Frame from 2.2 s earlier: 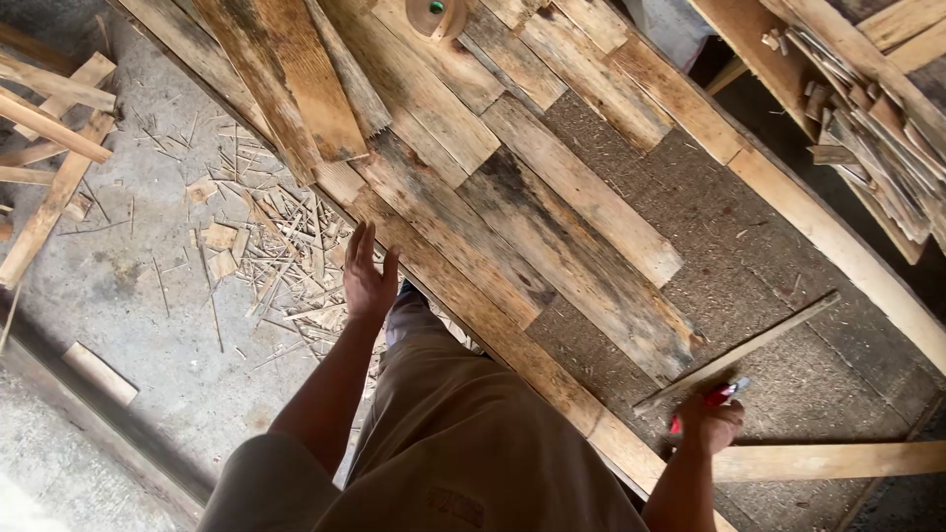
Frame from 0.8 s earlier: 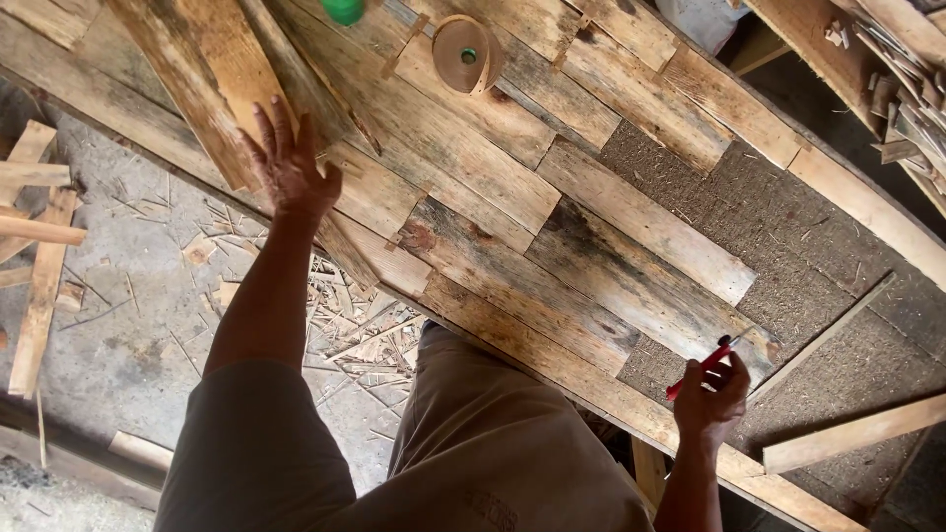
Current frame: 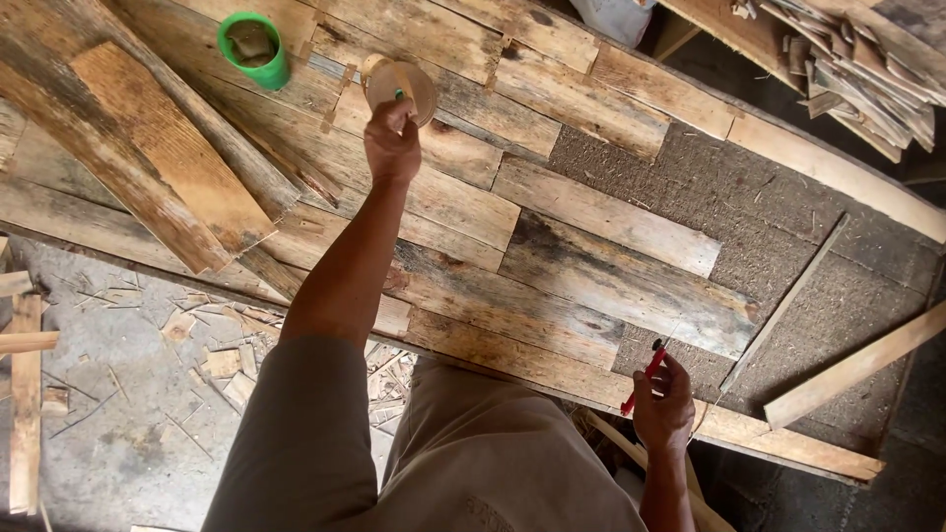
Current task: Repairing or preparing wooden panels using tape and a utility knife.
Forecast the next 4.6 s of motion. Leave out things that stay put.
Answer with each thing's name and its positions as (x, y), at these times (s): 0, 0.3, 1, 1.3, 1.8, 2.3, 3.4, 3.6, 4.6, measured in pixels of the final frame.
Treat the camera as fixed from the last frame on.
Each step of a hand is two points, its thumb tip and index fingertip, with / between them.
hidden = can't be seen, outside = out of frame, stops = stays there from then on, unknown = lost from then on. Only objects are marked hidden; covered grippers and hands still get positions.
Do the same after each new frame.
red utility knife: (645, 378) (628, 370) (565, 339) (508, 322) (426, 277) (396, 256) (389, 249) (382, 251) (423, 247)
roll of brown paper tape: (402, 93) (405, 100) (383, 150) (377, 154) (352, 148) (323, 150) (317, 146) (326, 145) (331, 141)
left hand: (417, 118)/(417, 106) (397, 146)/(395, 139) (379, 263)/(374, 254) (383, 265)/(379, 250) (375, 265)/(378, 247) (357, 259)/(367, 226) (354, 261)/(366, 228) (359, 259)/(369, 231) (356, 240)/(359, 228)
right hand: (639, 375)/(664, 358) (623, 369)/(637, 353) (569, 346)/(559, 326) (516, 337)/(508, 316) (436, 293)/(435, 279) (416, 258)/(408, 248) (421, 268)/(408, 246) (416, 263)/(405, 249) (446, 258)/(442, 249)

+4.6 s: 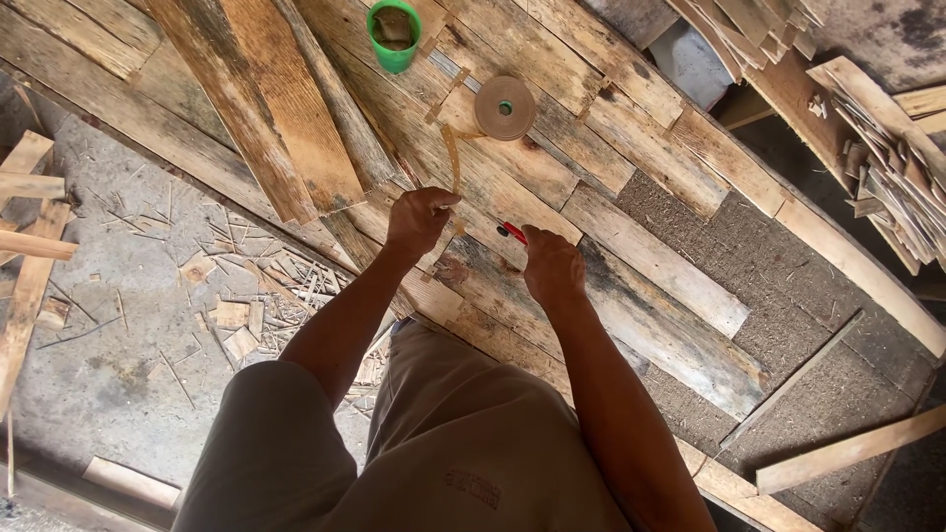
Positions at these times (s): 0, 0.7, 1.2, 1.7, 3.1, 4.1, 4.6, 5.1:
red utility knife: (513, 232) (500, 223) (487, 224) (488, 222) (508, 225) (494, 232) (488, 230) (486, 230)
left hand: (451, 209)/(458, 198) (455, 213)/(460, 195) (452, 234)/(464, 196) (454, 232)/(470, 195) (447, 199)/(452, 191) (453, 227)/(457, 207) stops
right hand: (533, 248)/(529, 239) (518, 232)/(510, 216) (520, 240)/(499, 216) (522, 246)/(500, 216) (535, 243)/(522, 224) (519, 243)/(503, 225) (520, 242)/(498, 224) (517, 258)/(498, 226)

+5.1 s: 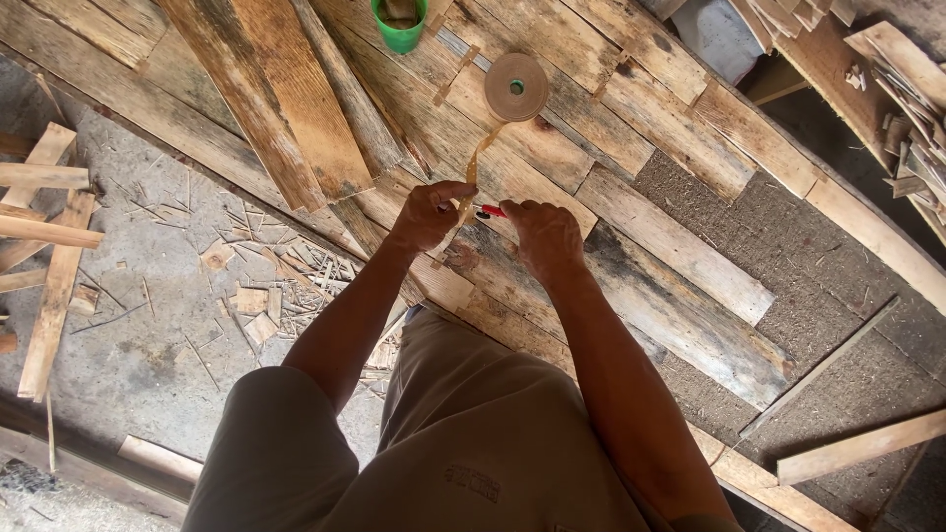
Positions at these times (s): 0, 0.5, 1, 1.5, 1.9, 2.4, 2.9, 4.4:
red utility knife: (492, 211) (506, 219) (516, 216) (521, 210) (510, 208) (505, 212) (503, 212) (516, 222)
left hand: (458, 213)/(474, 190) (460, 195)/(475, 171) (459, 189)/(472, 177) (461, 188)/(464, 181) (468, 200)/(472, 182) (473, 216)/(481, 188) (473, 217)/(480, 186) (477, 163)/(480, 141)
right hand: (524, 240)/(504, 206) (524, 245)/(524, 222) (545, 234)/(531, 214) (545, 228)/(534, 207) (530, 220)/(522, 203) (529, 222)/(517, 207) (534, 225)/(516, 206) (541, 237)/(535, 228)

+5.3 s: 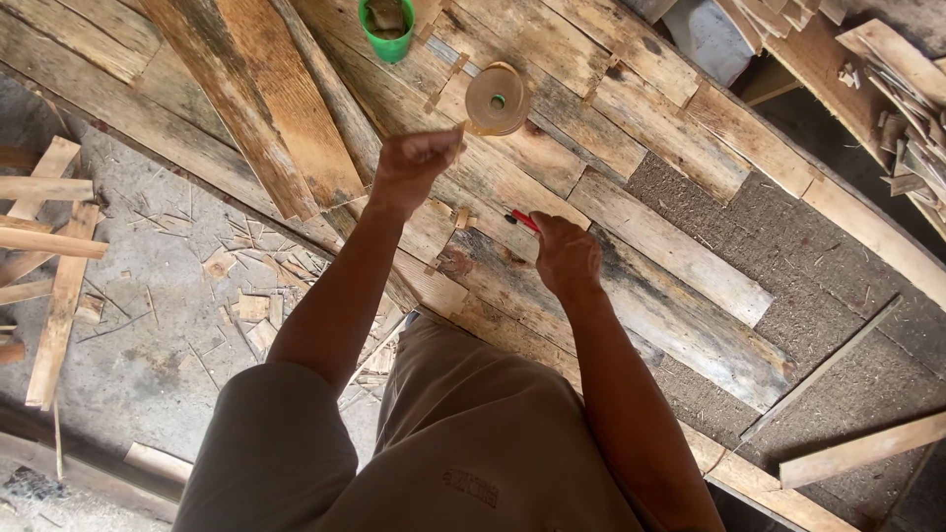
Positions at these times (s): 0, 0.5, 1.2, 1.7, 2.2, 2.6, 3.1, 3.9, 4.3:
red utility knife: (522, 220) (482, 217) (477, 218) (471, 226) (494, 226) (497, 221) (482, 214) stops
left hand: (455, 150)/(462, 144) (453, 215)/(459, 188) (452, 227)/(463, 195) (461, 222)/(470, 190) (447, 201)/(461, 188) (458, 210)/(460, 187) (457, 204)/(462, 187) (457, 221)/(467, 189) (460, 220)/(469, 193)
right hand: (542, 233)/(533, 217) (511, 227)/(500, 211) (511, 230)/(496, 214) (507, 242)/(501, 225) (529, 242)/(520, 230) (533, 238)/(520, 221) (513, 224)/(505, 209) (524, 231)/(501, 212) (511, 251)/(499, 214)

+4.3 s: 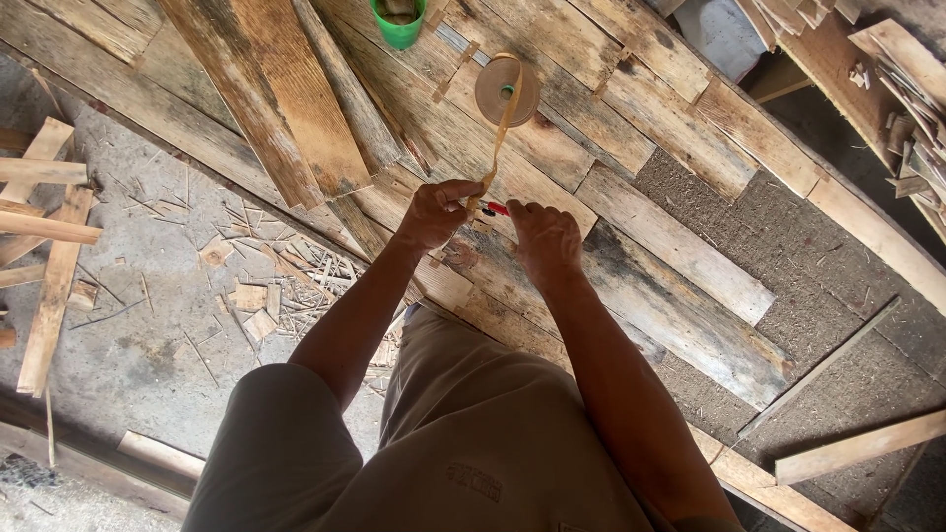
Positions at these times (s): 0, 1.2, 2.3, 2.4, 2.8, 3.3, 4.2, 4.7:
red utility knife: (497, 208) (749, 407) (792, 405) (796, 402) (803, 416) stops
green plastic cup: (398, 19) (398, 19) (398, 19) (398, 19) (398, 19) (398, 19) (398, 19) outside
cut pieces of brown tape: (464, 202) (471, 247) (492, 283) (499, 283) (566, 283) (533, 234) (578, 209) (625, 249)
left hand: (472, 213)/(482, 187) (467, 249)/(467, 245) (491, 275)/(488, 272) (499, 279)/(495, 275) (570, 283)/(566, 283) (526, 231)/(527, 232) (442, 72)/(428, 50) (437, 25)/outside
right hand: (524, 246)/(513, 208) (747, 411)/(747, 410) (805, 408)/(825, 421) (802, 402)/(825, 416) (624, 300)/(616, 282) (541, 230)/(540, 225) (583, 211)/(586, 214) (631, 255)/(632, 255)

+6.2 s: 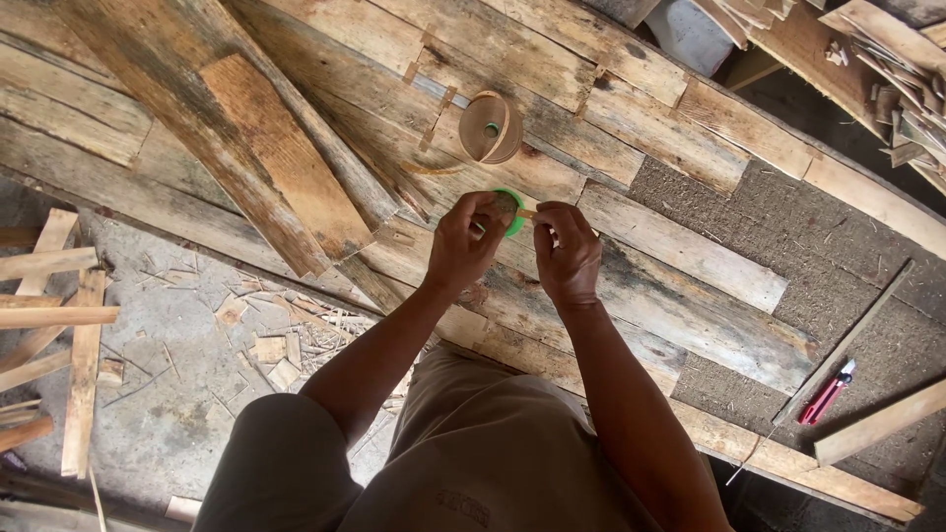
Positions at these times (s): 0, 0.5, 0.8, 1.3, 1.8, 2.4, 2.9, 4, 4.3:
green plastic cup: (504, 213) (490, 214) (490, 214) (490, 214) (490, 214) (490, 214) (477, 212) (481, 202) (485, 205)
cut pieces of brown tape: (528, 214) (496, 205) (498, 206) (501, 204) (492, 194) (489, 206) (500, 206) hidden hidden
left hand: (508, 221)/(496, 194) (488, 205)/(475, 186) (489, 206)/(477, 187) (489, 202)/(490, 193) (478, 196)/(483, 188) (489, 206)/(446, 197) (483, 198)/(444, 196) (480, 196)/(460, 170) (481, 202)/(465, 179)
right hand: (539, 218)/(540, 215) (526, 207)/(528, 192) (508, 206)/(515, 194) (518, 190)/(510, 196) (500, 191)/(505, 189) (495, 204)/(510, 193) (503, 204)/(517, 194) (519, 235)/(489, 194) (516, 246)/(492, 198)

